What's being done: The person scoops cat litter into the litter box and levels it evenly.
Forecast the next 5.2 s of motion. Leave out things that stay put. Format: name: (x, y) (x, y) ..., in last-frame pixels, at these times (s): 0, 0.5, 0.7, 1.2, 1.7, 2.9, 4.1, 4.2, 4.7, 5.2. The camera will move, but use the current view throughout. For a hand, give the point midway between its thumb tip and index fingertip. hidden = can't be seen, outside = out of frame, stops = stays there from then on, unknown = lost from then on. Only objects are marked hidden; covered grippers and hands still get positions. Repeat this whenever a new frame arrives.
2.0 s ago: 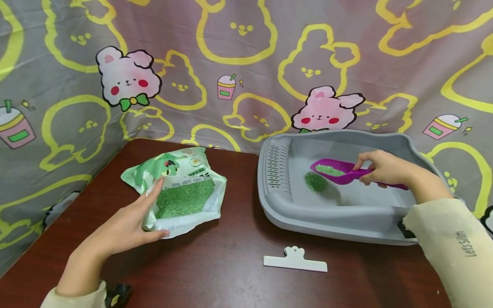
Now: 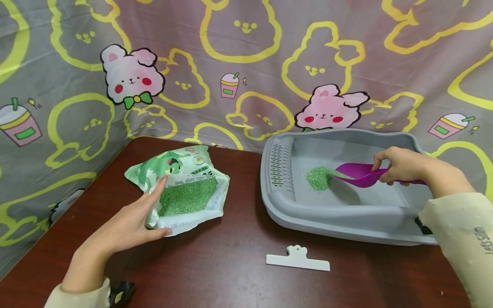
purple plastic scoop: (367, 176) (370, 177) (371, 177) (374, 178) (365, 179) (307, 187) (230, 211) (226, 211) (212, 207) (210, 208)
right hand: (376, 179) (381, 181) (384, 181) (389, 187) (386, 192) (328, 203) (252, 221) (248, 221) (231, 217) (227, 216)

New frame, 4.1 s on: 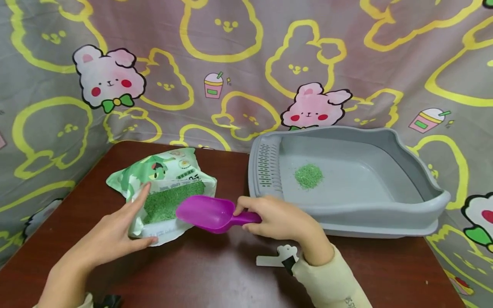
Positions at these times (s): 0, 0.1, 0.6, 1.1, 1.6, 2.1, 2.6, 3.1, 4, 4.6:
purple plastic scoop: (216, 216) (213, 215) (199, 212) (196, 212) (199, 214) (199, 214) (198, 212) (194, 211) (184, 208) (178, 206)
right hand: (240, 224) (236, 224) (219, 221) (214, 220) (217, 222) (216, 220) (214, 219) (210, 217) (199, 215) (191, 212)

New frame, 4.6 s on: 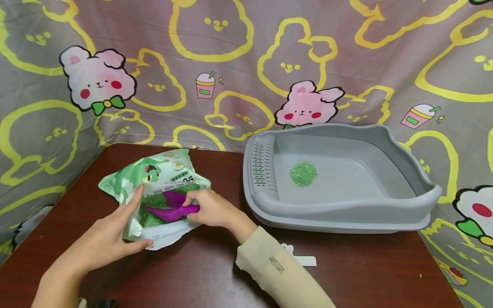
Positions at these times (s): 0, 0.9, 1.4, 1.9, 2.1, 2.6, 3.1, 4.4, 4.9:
purple plastic scoop: (173, 209) (172, 208) (180, 210) (182, 212) (181, 213) (185, 213) (193, 212) (250, 198) (274, 190)
right hand: (186, 214) (185, 212) (196, 216) (202, 220) (203, 222) (207, 223) (218, 225) (271, 219) (296, 213)

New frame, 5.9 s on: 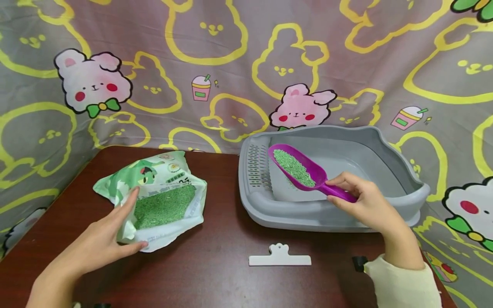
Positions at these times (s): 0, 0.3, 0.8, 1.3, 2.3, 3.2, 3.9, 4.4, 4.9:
purple plastic scoop: (309, 175) (316, 168) (323, 163) (325, 159) (330, 170) (341, 174) (348, 176) (355, 177) (357, 176)
right hand: (327, 195) (333, 188) (340, 179) (340, 173) (345, 177) (351, 177) (357, 178) (364, 179) (370, 179)

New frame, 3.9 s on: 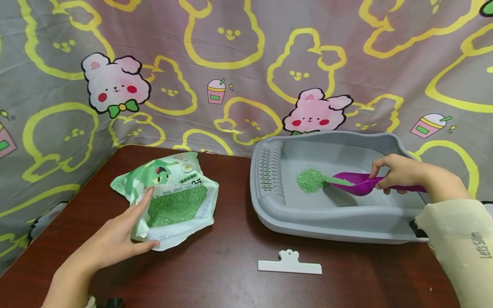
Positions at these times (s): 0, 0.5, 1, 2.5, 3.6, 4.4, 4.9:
purple plastic scoop: (363, 184) (370, 185) (373, 184) (324, 183) (233, 212) (198, 212) (195, 214)
right hand: (372, 186) (380, 188) (387, 187) (346, 199) (256, 223) (217, 220) (212, 222)

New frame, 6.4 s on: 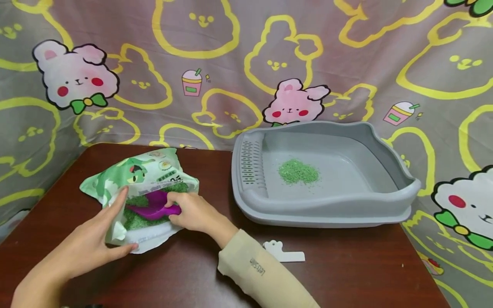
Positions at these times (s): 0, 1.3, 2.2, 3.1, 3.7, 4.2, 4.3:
purple plastic scoop: (155, 207) (169, 211) (178, 213) (210, 205) (235, 196) (271, 186) (278, 185)
right hand: (169, 214) (188, 220) (203, 224) (235, 218) (260, 214) (295, 207) (301, 206)

